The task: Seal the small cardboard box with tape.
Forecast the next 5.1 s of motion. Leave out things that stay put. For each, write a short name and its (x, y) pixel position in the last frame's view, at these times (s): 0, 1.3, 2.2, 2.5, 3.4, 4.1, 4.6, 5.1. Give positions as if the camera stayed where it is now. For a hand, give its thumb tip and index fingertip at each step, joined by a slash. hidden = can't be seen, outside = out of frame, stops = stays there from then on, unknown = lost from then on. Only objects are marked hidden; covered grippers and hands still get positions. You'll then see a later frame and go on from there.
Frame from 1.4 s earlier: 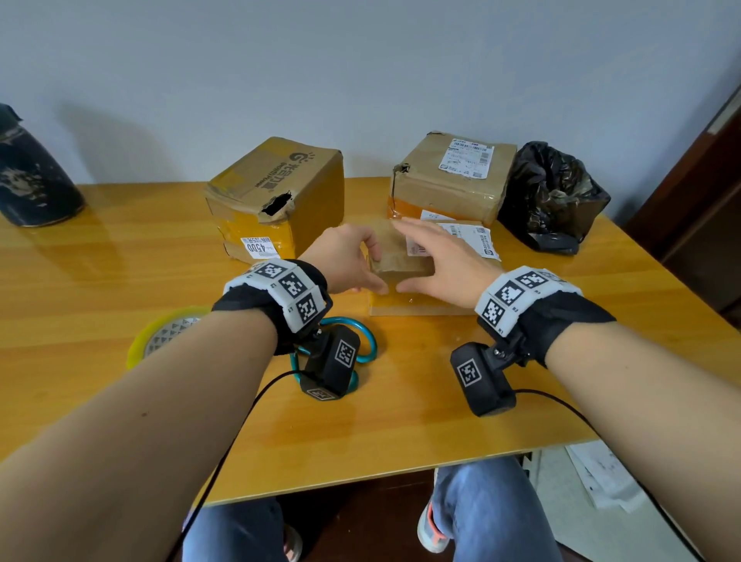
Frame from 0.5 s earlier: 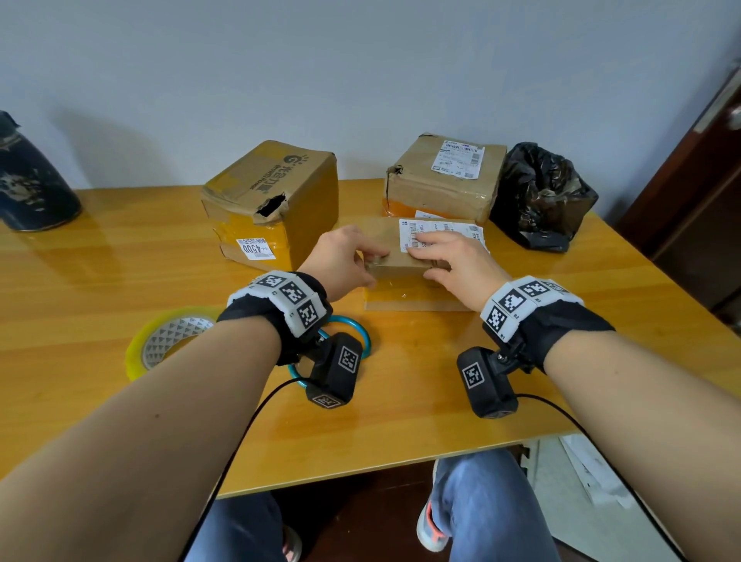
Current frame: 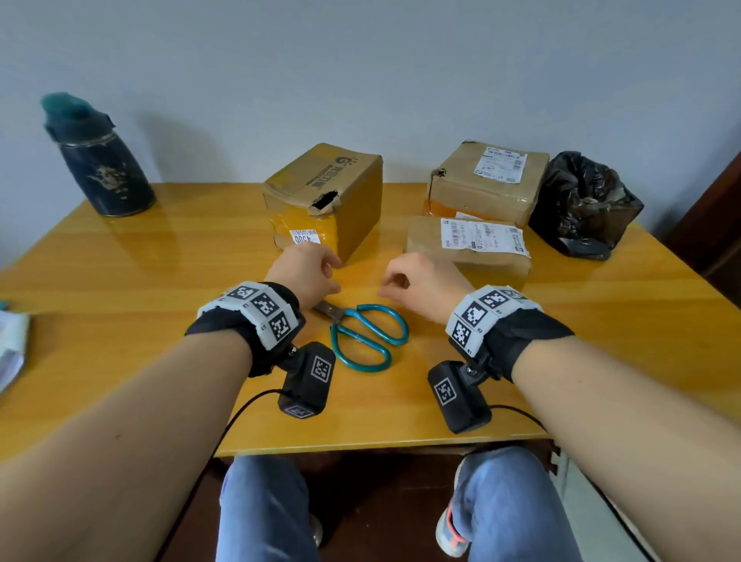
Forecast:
roll of yellowish packing tape: hidden (355, 295) (358, 298) (361, 297) (367, 296) stops
teal-handled scissors: (357, 328) (461, 328) (439, 339) stops
left hand: (338, 283)/(338, 267) (371, 248)/(372, 272) (367, 292)/(370, 295) (369, 291)/(380, 293) (382, 289)/(389, 293) (383, 293)/(377, 300) (388, 294)/(395, 297) (386, 294)/(393, 301)
right hand: (376, 293)/(385, 287) (501, 332)/(504, 331) (374, 264)/(370, 266) (379, 266)/(382, 270) (387, 269)/(389, 271) (403, 264)/(399, 274) (391, 268)/(391, 272) (403, 264)/(397, 278)

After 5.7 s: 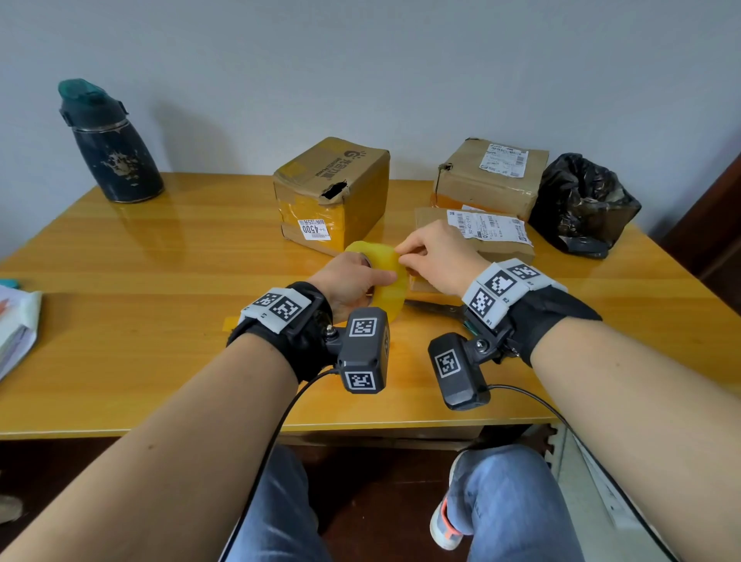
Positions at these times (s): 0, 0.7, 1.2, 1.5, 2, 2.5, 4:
left hand: (397, 276)/(404, 281) (397, 276)/(403, 278) (395, 279)/(394, 282) (396, 283)/(393, 283) (393, 278)/(396, 285) (398, 275)/(401, 283) (389, 268)/(381, 249)
right hand: (399, 253)/(394, 253) (413, 238)/(404, 246) (401, 255)/(403, 262) (404, 252)/(404, 265) (404, 247)/(402, 253) (402, 252)/(402, 264) (377, 247)/(375, 249)

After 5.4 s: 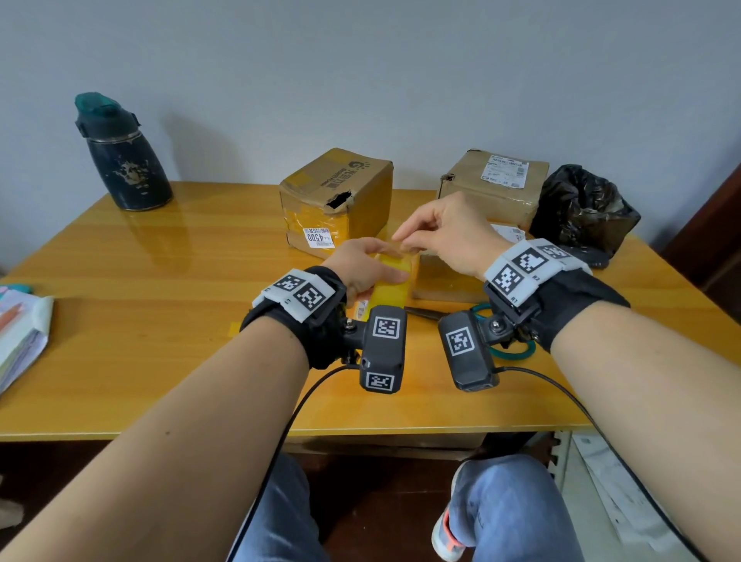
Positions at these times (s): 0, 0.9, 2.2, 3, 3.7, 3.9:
teal-handled scissors: (475, 321) (475, 321) (470, 322) (479, 291) (444, 271) (435, 268)
left hand: (410, 276)/(403, 254) (371, 232)/(388, 242) (388, 266)/(388, 242) (395, 261)/(392, 247) (395, 269)/(374, 242) (395, 269)/(373, 239)
right hand: (403, 239)/(396, 240) (424, 212)/(403, 218) (490, 347)/(497, 331) (455, 312)/(493, 294) (425, 296)/(461, 260) (415, 292)/(451, 256)

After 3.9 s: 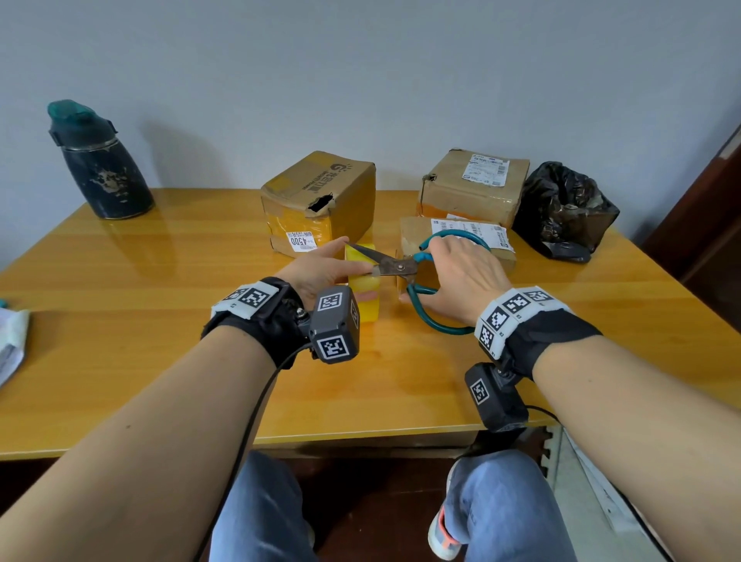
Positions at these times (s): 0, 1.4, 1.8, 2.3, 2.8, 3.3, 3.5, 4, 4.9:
roll of yellowish packing tape: (362, 284) (336, 285) (285, 288) (223, 292) (240, 303) stops
teal-handled scissors: (415, 269) (421, 267) (385, 310) (358, 317) (377, 327) stops
cut strip of clear tape: hidden (364, 281) (305, 307) (321, 297) (369, 273) (394, 275) (404, 275) (432, 228) (459, 228)
left hand: (376, 271)/(355, 242) (358, 275)/(340, 244) (313, 294)/(291, 286) (325, 272)/(288, 284) (374, 253)/(327, 201) (405, 259)/(369, 197) (412, 265)/(389, 199) (375, 249)/(366, 234) (428, 238)/(419, 232)
right hand: (398, 293)/(433, 256) (402, 278)/(450, 292) (377, 324)/(414, 323) (372, 339)/(378, 315) (393, 239)/(384, 291) (382, 266)/(387, 281) (390, 271)/(398, 275) (443, 223)/(445, 228) (459, 218)/(463, 226)

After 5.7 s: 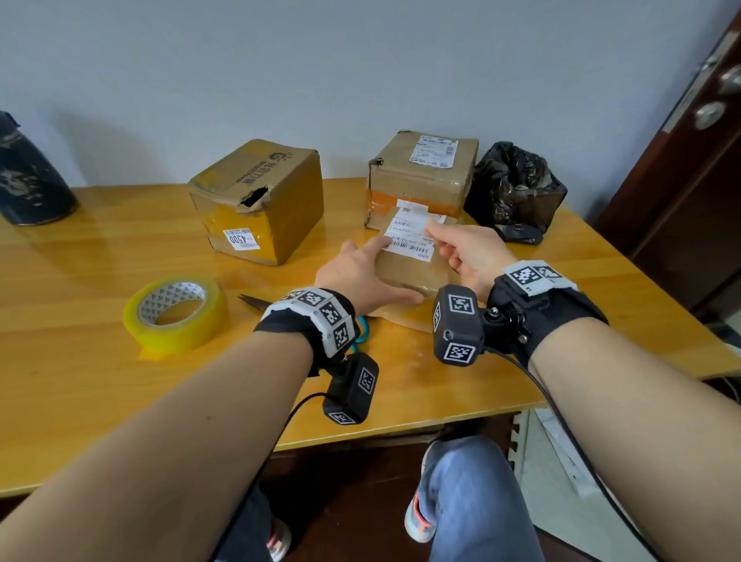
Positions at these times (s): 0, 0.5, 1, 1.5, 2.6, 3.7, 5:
cut strip of clear tape: (421, 238) (434, 252) (419, 271) (425, 270) (422, 278) stops
left hand: (426, 294)/(391, 236) (404, 294)/(382, 236) (406, 258)/(396, 262) (414, 255)/(417, 238) (429, 256)/(428, 258) (425, 251)/(424, 255) (429, 249)/(427, 254)
right hand: (427, 224)/(426, 232) (440, 241)/(445, 246) (427, 265)/(435, 269) (434, 268)/(437, 281) (420, 296)/(428, 305) (420, 296)/(428, 294) (422, 296)/(432, 294)

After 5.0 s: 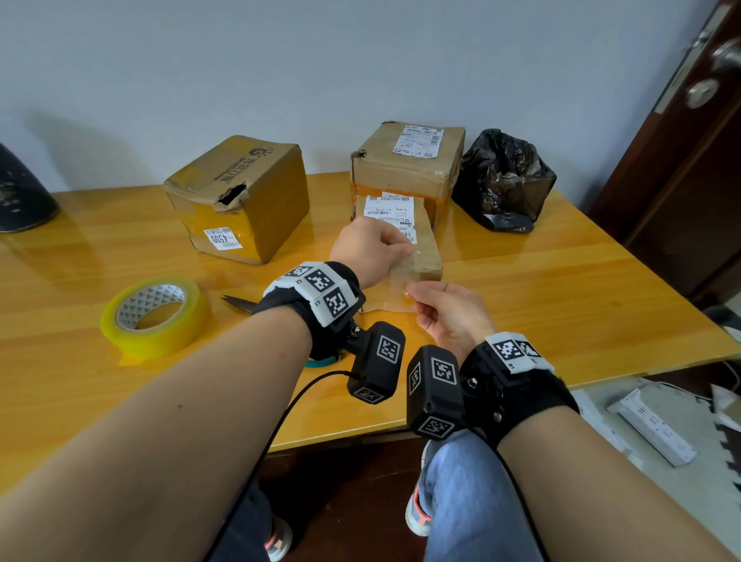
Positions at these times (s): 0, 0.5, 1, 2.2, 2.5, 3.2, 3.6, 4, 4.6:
right hand: (405, 289)/(416, 288) (406, 289)/(417, 286) (406, 288)/(416, 286) (407, 281)/(428, 270) (407, 281)/(425, 272) (398, 268)/(430, 261) (399, 277)/(437, 260) (398, 280)/(436, 262) (403, 256)/(430, 234)

